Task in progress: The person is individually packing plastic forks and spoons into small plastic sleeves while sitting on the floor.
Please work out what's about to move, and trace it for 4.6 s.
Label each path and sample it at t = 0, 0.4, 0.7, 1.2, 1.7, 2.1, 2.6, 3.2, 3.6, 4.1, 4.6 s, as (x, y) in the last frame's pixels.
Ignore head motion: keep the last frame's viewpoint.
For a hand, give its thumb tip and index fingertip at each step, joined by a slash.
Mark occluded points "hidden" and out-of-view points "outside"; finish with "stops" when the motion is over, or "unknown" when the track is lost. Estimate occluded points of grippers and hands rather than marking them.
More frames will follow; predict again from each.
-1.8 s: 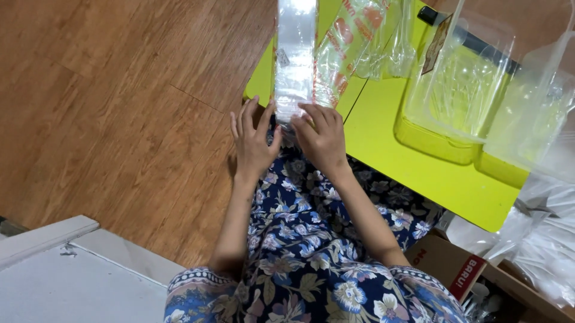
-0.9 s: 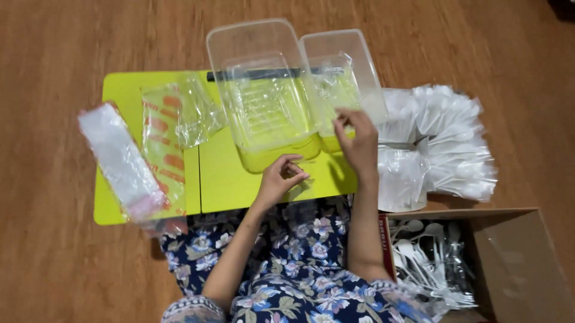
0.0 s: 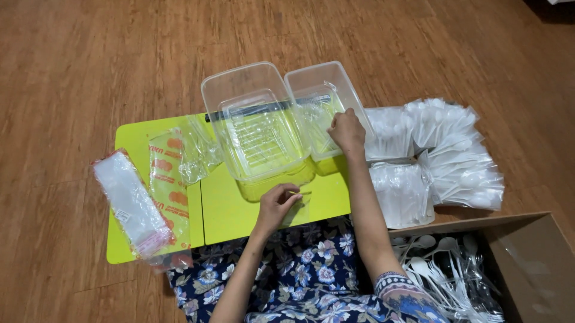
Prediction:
small clear plastic sleeve: (297, 214) (297, 213) (297, 217) (300, 223) (300, 225) (302, 224) (300, 223) (304, 222) (303, 225) (306, 229) (307, 229)
clear plastic fork: hidden (330, 109) (337, 109) (357, 80) (334, 173) (323, 188) (312, 198) (309, 202) (308, 206) (310, 211) (312, 210)
left hand: (302, 197)/(299, 188) (300, 196)/(299, 190) (297, 200)/(301, 191) (302, 207)/(302, 199) (301, 206)/(303, 202) (303, 207)/(303, 201) (304, 211)/(299, 188) (306, 211)/(294, 179) (305, 209)/(296, 180) (308, 208)/(301, 180) (308, 209)/(303, 183)
right hand: (332, 131)/(335, 128) (330, 122)/(335, 121) (331, 117)/(336, 116) (345, 104)/(351, 98) (330, 174)/(326, 172) (327, 179)/(324, 178) (312, 190)/(308, 182) (305, 196)/(307, 186) (268, 155)/(269, 142) (270, 161)/(271, 145) (278, 155)/(279, 151)

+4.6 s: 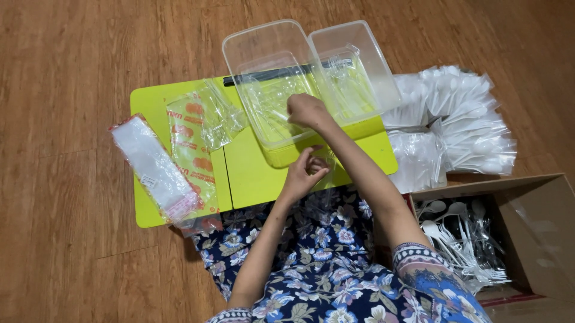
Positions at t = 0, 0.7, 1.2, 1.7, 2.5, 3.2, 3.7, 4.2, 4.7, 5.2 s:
small clear plastic sleeve: (324, 190) (324, 187) (324, 185) (325, 180) (321, 185) (321, 188) (321, 188) (321, 187) (319, 187) (320, 176)
clear plastic fork: (329, 172) (329, 169) (330, 167) (330, 163) (326, 180) (326, 186) (326, 186) (325, 185) (324, 185) (323, 176)
clear plastic spoon: (286, 117) (326, 123) (342, 87) (368, 139) (350, 147) (348, 158) (346, 150) (353, 143) (341, 147) (326, 148)
left hand: (325, 171)/(320, 145) (326, 169)/(322, 147) (327, 168)/(323, 147) (328, 165)/(326, 148) (326, 167)/(324, 150) (326, 166)/(322, 149) (326, 169)/(327, 155) (326, 169)/(326, 159) (323, 171)/(323, 159) (322, 170)/(317, 146)
right hand: (294, 120)/(293, 116) (335, 104)/(334, 102) (343, 91)/(351, 91) (382, 135)/(372, 132) (333, 151)/(334, 148) (330, 156)/(336, 144) (334, 154)/(328, 151) (346, 154)/(346, 144) (351, 134)/(376, 112) (327, 132)/(325, 116)

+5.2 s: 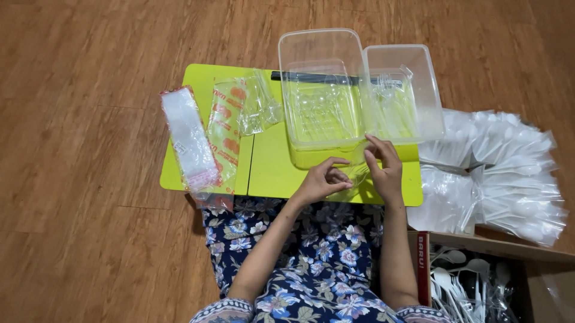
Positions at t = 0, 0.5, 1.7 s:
small clear plastic sleeve: (345, 193) (338, 200) (337, 215)
clear plastic fork: (348, 194) (340, 202) (337, 216)
clear plastic spoon: (359, 167) (343, 185) (340, 209)
right hand: (365, 152)/(366, 135) (347, 173)/(345, 154) (352, 183)/(350, 173)

